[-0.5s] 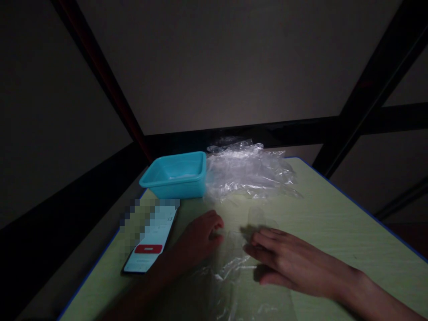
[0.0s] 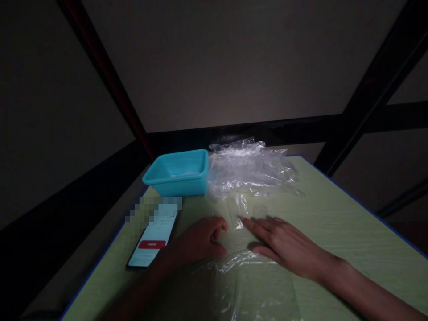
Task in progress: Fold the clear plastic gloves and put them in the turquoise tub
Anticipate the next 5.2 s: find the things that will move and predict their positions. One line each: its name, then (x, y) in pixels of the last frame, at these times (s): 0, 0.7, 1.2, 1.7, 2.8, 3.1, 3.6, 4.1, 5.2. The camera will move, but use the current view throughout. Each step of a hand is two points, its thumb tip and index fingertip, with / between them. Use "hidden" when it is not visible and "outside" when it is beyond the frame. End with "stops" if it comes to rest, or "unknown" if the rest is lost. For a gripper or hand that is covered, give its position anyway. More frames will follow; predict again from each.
clear plastic glove: (246, 259) (253, 255) (257, 253) (253, 247) (245, 248) (245, 244) (245, 240) (248, 241) (251, 243)
left hand: (223, 252)/(225, 236) (251, 273)/(257, 244) (254, 296)/(256, 239) (245, 256)/(241, 220) (233, 240)/(241, 231) (219, 239)/(230, 234) (220, 262)/(233, 258) stops
right hand: (252, 250)/(242, 221) (265, 224)/(260, 222) (275, 225)/(268, 199) (258, 237)/(245, 229) (264, 303)/(236, 264) (270, 306)/(243, 282) (282, 281)/(260, 281) (281, 292)/(274, 305) outside/(264, 318)

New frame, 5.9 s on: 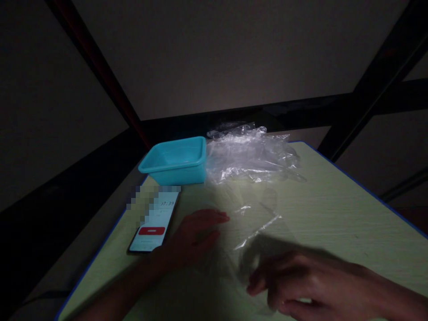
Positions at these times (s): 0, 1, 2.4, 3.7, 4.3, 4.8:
clear plastic glove: (251, 232) (267, 218) (251, 228) (254, 238) (257, 236) (255, 235)
left hand: (217, 232)/(227, 221) (185, 190)/(209, 184) (211, 205)/(221, 193) (234, 282)/(251, 251) (232, 286)/(250, 272) outside/(223, 311)
right hand: (280, 309)/outside (279, 188)/(274, 187) (272, 198)/(273, 177) (279, 211)/(266, 190) (281, 192)/(278, 181) (281, 193)/(276, 188)

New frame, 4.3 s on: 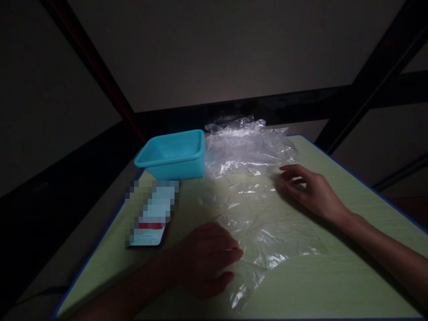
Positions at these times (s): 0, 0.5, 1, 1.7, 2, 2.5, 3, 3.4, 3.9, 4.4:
clear plastic glove: (257, 227) (255, 226) (255, 225) (257, 225) (258, 225) (260, 226) (261, 234) stops
left hand: (234, 276)/(251, 261) (230, 317)/(224, 300) (235, 282)/(232, 299) (228, 231)/(230, 219) (231, 247)/(241, 236) (247, 301)/(255, 246) (241, 290)/(252, 253) (227, 200)/(234, 189) (231, 188)/(235, 194) (237, 183)/(234, 184)
right hand: (281, 184)/(277, 174) (280, 185)/(275, 180) (279, 187)/(273, 181) (279, 188)/(273, 182) (277, 189)/(272, 183) (279, 187)/(273, 183) (283, 184)/(275, 185) (271, 201)/(271, 191) (275, 201)/(278, 198) (277, 195)/(282, 198)

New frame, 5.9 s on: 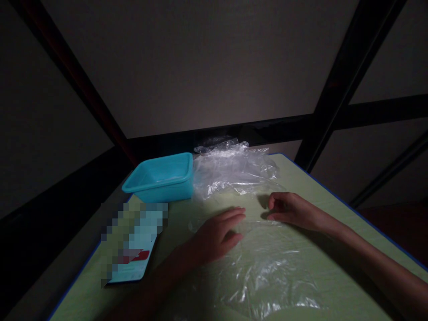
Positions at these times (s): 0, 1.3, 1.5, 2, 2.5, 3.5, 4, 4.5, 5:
clear plastic glove: (253, 263) (254, 265) (255, 264) (255, 266) (254, 267) (263, 264) stops
left hand: (239, 235)/(248, 218) (251, 271)/(252, 225) (251, 272)/(251, 225) (251, 272)/(250, 225) (218, 224)/(219, 218) (223, 229)/(227, 221) (219, 226)/(224, 220) (220, 226)/(225, 218) (212, 222)/(220, 209)
right hand: (265, 216)/(272, 212) (263, 214)/(279, 210) (251, 219)/(264, 213) (275, 224)/(286, 213) (264, 213)/(275, 219) (265, 219)/(275, 232) (264, 219)/(269, 232) (267, 220)/(277, 233) (258, 223)/(245, 221)

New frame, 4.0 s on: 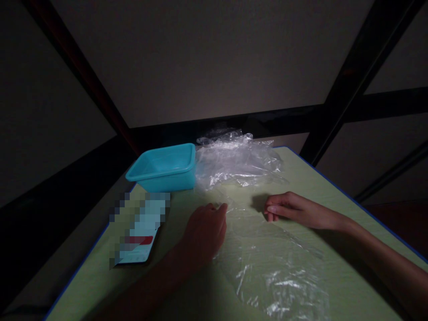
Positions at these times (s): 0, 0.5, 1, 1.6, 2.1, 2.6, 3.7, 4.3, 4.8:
left hand: (221, 216)/(225, 210) (222, 216)/(227, 208) (214, 212)/(222, 200) (213, 208)/(219, 200) (218, 217)/(220, 206) (215, 214)/(218, 203) (236, 245)/(255, 242) (259, 279)/(277, 267) (260, 280)/(271, 249)
right hand: (266, 210)/(270, 223) (269, 211)/(279, 224) (260, 214)/(247, 212) (265, 210)/(261, 215) (269, 209)/(267, 216) (271, 212)/(269, 219) (268, 211)/(259, 216) (267, 212)/(258, 217) (265, 214)/(253, 214)

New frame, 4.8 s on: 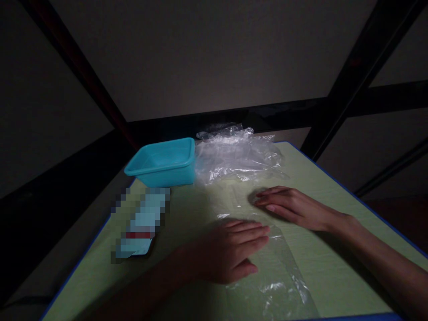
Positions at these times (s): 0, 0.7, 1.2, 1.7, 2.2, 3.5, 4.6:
clear plastic glove: (259, 248) (260, 249) (259, 249) (259, 250) (259, 253) (253, 244) (248, 245)
left hand: (258, 272)/(270, 242) (260, 282)/(264, 232) (260, 282)/(263, 232) (260, 282)/(265, 232) (255, 279)/(256, 221) (227, 265)/(244, 247) (221, 263)/(228, 245)
right hand: (265, 209)/(253, 209) (253, 223)/(237, 205) (243, 217)/(232, 193) (249, 204)/(237, 190) (262, 222)/(243, 196) (303, 273)/(272, 258) (295, 268)/(267, 248)

